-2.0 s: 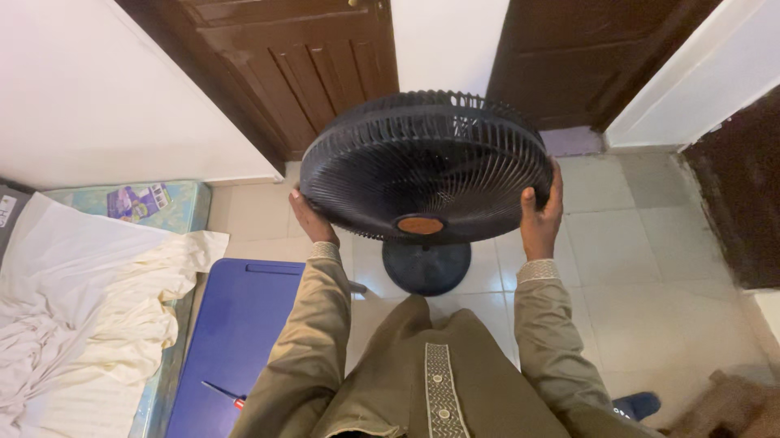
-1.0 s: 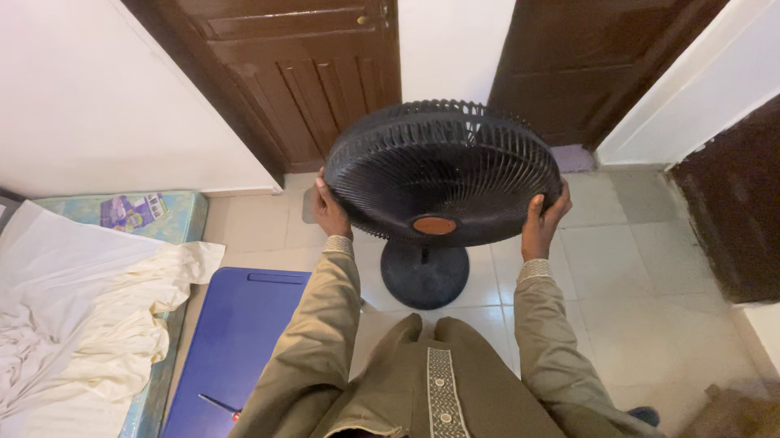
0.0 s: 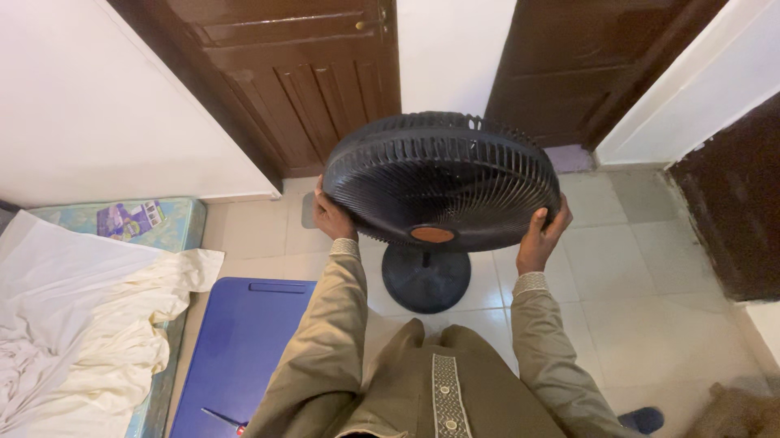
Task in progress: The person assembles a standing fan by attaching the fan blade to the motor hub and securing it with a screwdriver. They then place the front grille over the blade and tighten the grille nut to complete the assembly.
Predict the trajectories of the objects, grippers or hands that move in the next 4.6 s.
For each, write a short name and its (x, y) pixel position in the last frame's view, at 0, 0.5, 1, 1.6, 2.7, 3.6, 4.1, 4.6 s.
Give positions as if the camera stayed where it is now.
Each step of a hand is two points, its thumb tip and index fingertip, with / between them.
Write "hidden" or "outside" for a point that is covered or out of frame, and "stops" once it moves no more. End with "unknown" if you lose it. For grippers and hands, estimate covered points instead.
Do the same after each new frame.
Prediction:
left hand: (316, 190)/(323, 175) (313, 186)/(326, 178) (306, 203)/(324, 189) (318, 220)/(336, 198) (327, 217)/(344, 196) (366, 203)/(367, 198) (372, 209)/(362, 217) (356, 224)/(368, 203)
right hand: (544, 208)/(558, 191) (546, 213)/(559, 199) (557, 213)/(553, 201) (567, 217)/(547, 195) (548, 215)/(535, 196) (523, 209)/(513, 194) (510, 206)/(504, 198) (580, 211)/(584, 208)

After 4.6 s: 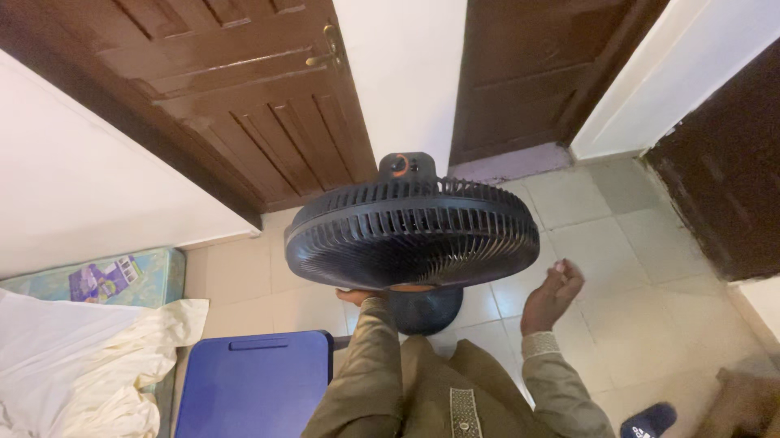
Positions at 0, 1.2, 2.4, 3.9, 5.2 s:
black standing fan: (412, 241) (391, 246) (400, 249) (389, 250) (399, 243)
left hand: (333, 284)/(344, 259) (312, 277)/(321, 259) (314, 264)/(324, 247) (364, 248)/(383, 239) (374, 255)/(388, 245)
right hand: (561, 263)/(565, 257) (417, 254)/(444, 199) (409, 264)/(441, 205) (504, 272)/(514, 236) (486, 244)/(472, 231)

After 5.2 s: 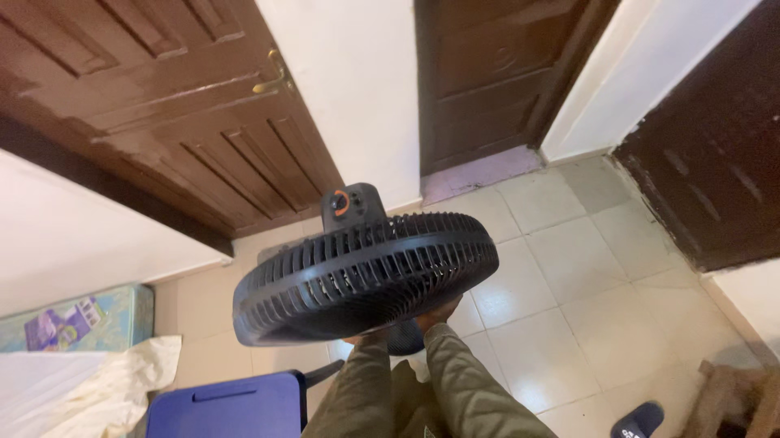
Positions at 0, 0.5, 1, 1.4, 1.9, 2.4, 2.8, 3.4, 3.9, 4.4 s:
black standing fan: (368, 280) (370, 273) (374, 263) (383, 251) (379, 262) (391, 266) (396, 259) (396, 261) (394, 266) (379, 274)
left hand: (343, 295)/(357, 280) (338, 307)/(349, 290) (335, 315)/(344, 297) (339, 320)/(343, 297) (237, 318)/(199, 327) (468, 269)/(453, 210) (477, 279)/(466, 212) (482, 267)/(464, 210) (478, 284)/(450, 228) (386, 298)/(356, 255)
right hand: (458, 277)/(443, 262) (453, 276)/(436, 262) (449, 287)/(430, 271) (446, 296)/(425, 280) (431, 300)/(417, 282) (443, 301)/(422, 283) (439, 277)/(422, 260) (423, 263)/(404, 252) (427, 281)/(409, 271) (500, 283)/(478, 258)

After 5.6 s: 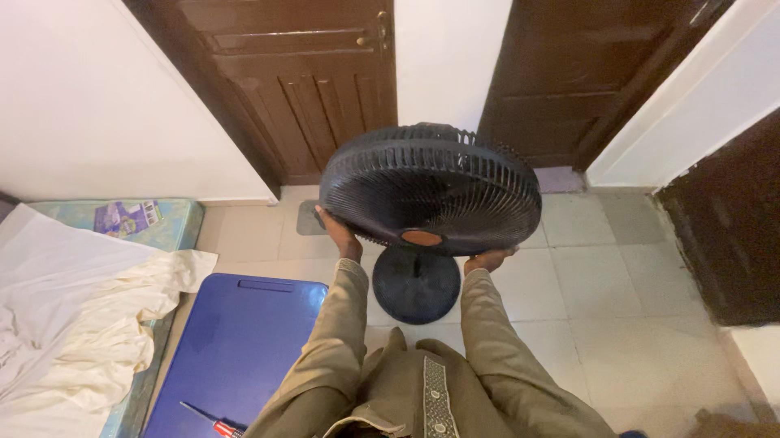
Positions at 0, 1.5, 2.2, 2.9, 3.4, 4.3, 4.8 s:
black standing fan: (428, 200) (422, 202) (442, 193) stops
screwdriver with red and white flag handle: (217, 423) (217, 423) (217, 423) (217, 423) (250, 384) (295, 329) (406, 241)
left hand: (315, 206)/(330, 195) (312, 178)/(322, 167) (354, 178)/(341, 165) (154, 353)/(194, 281) (152, 395)/(177, 357) (309, 329)/(294, 321) (391, 267)/(402, 239)
right hand: (523, 248)/(506, 232) (535, 176)/(525, 165) (526, 151)/(521, 139) (310, 238)/(260, 236) (245, 265)/(211, 279) (370, 256)/(350, 259) (409, 275)/(411, 249)

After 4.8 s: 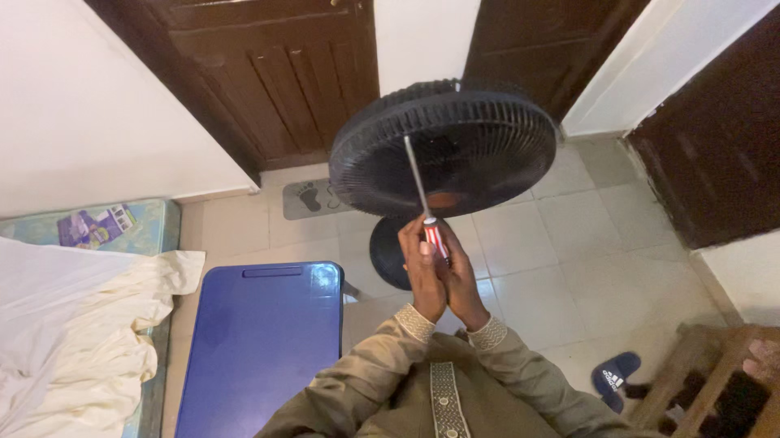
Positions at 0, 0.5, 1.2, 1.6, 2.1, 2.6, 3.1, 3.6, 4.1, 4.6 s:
screwdriver with red and white flag handle: (428, 217) (494, 197) (483, 188) (461, 189) (440, 191) (445, 193) (430, 193) (428, 192) (423, 196) (422, 194)
left hand: (423, 246)/(426, 215) (457, 132)/(450, 106) (449, 139)/(434, 89) (437, 143)/(427, 92) (429, 145)/(409, 83) (423, 148)/(401, 84) (419, 150)/(406, 97) (418, 148)/(405, 97) stops
right hand: (436, 251)/(431, 224) (505, 226)/(492, 211) (497, 225)/(499, 187) (469, 224)/(472, 191) (444, 226)/(447, 192) (442, 226)/(448, 194) (427, 225)/(432, 194) (427, 225)/(433, 193) (435, 220)/(423, 201) (440, 216)/(426, 211)

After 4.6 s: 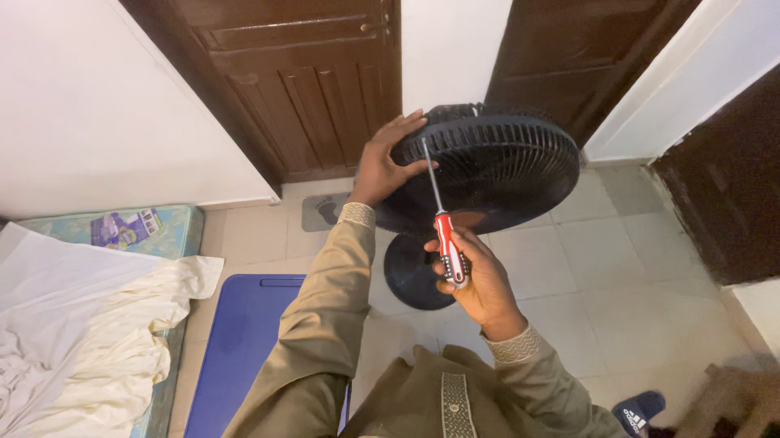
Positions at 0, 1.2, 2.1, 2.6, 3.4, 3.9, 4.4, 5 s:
black standing fan: (466, 179) (474, 181) (484, 180) (491, 179) (496, 185) (490, 183) (487, 181) (484, 181)
screwdriver with red and white flag handle: (442, 214) (444, 214) (432, 210) (494, 240) (608, 252) (609, 249) stops
left hand: (435, 168)/(423, 121) (433, 171)/(419, 121) (438, 171)/(417, 119) (438, 171)/(414, 118) (589, 200)/(615, 154) (577, 201)/(588, 175) stops
right hand: (460, 236)/(446, 230) (455, 235)/(451, 238) (448, 230)/(429, 238) (514, 267)/(495, 265) (608, 272)/(608, 265) (611, 268)/(609, 261) (614, 263)/(603, 255) (607, 267)/(612, 263)

